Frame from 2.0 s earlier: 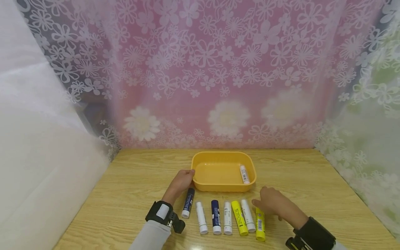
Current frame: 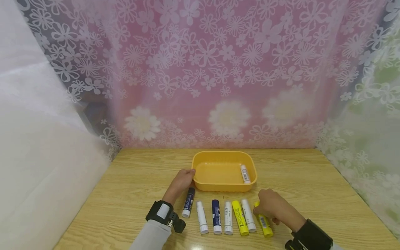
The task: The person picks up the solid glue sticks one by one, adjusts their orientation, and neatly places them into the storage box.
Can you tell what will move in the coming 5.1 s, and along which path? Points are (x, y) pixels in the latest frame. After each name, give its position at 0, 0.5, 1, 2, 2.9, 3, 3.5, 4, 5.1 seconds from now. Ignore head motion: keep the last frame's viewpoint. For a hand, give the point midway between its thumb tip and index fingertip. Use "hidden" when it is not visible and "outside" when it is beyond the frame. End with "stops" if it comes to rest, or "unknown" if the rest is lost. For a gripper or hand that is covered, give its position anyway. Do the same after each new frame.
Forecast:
yellow glue stick: (263, 220) (266, 216) (266, 216) (266, 216) (263, 209) (263, 208) (260, 202) (257, 190) (248, 164)
right hand: (261, 210) (259, 208) (260, 208) (260, 209) (258, 203) (257, 201) (255, 196) (253, 184) (245, 157)

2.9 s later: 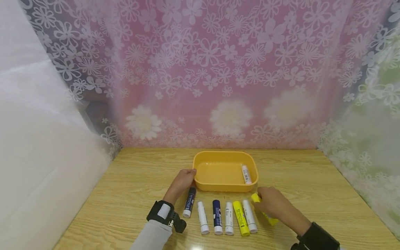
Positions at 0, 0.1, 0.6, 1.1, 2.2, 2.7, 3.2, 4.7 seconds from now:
yellow glue stick: (264, 210) (264, 209) (262, 203) (259, 190) (249, 165) (246, 158) (244, 163) (241, 171)
right hand: (259, 204) (258, 202) (257, 197) (254, 185) (247, 157) (244, 154) (242, 158) (242, 166)

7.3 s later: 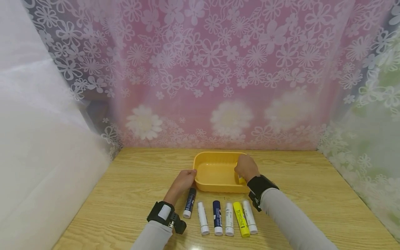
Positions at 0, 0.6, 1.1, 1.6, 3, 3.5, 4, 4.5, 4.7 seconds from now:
right hand: (243, 168) (243, 167) (243, 168) (243, 168) (243, 167) (243, 165) (243, 157) (244, 152) (244, 152)

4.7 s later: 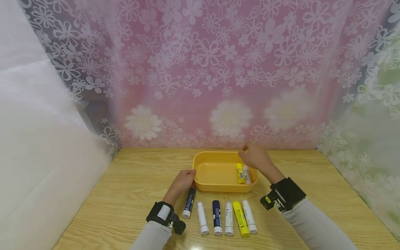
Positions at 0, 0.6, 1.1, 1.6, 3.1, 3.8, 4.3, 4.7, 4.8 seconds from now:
right hand: (243, 151) (245, 155) (248, 171) (250, 193) (250, 209) (250, 208) stops

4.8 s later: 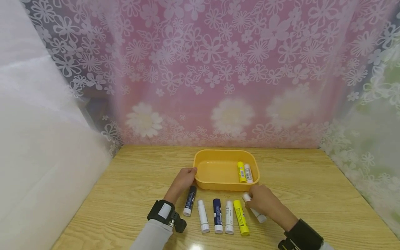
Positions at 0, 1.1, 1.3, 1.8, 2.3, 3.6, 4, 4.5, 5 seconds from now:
white glue stick: (254, 208) (256, 207) (256, 206) (256, 205) (256, 202) (255, 179) (254, 173) (251, 165) (249, 160)
right hand: (250, 204) (250, 202) (251, 201) (251, 200) (252, 196) (254, 175) (253, 168) (250, 161) (249, 157)

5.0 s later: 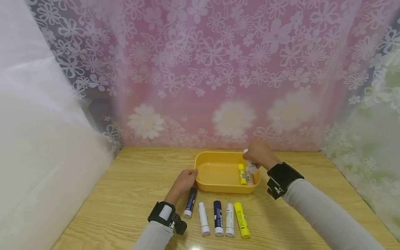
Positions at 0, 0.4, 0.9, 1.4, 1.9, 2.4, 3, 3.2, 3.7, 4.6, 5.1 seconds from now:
white glue stick: (250, 162) (247, 164) (242, 170) (239, 173) (238, 176) (238, 176) stops
right hand: (250, 159) (247, 160) (244, 160) (241, 164) (240, 167) (240, 169) (239, 169) stops

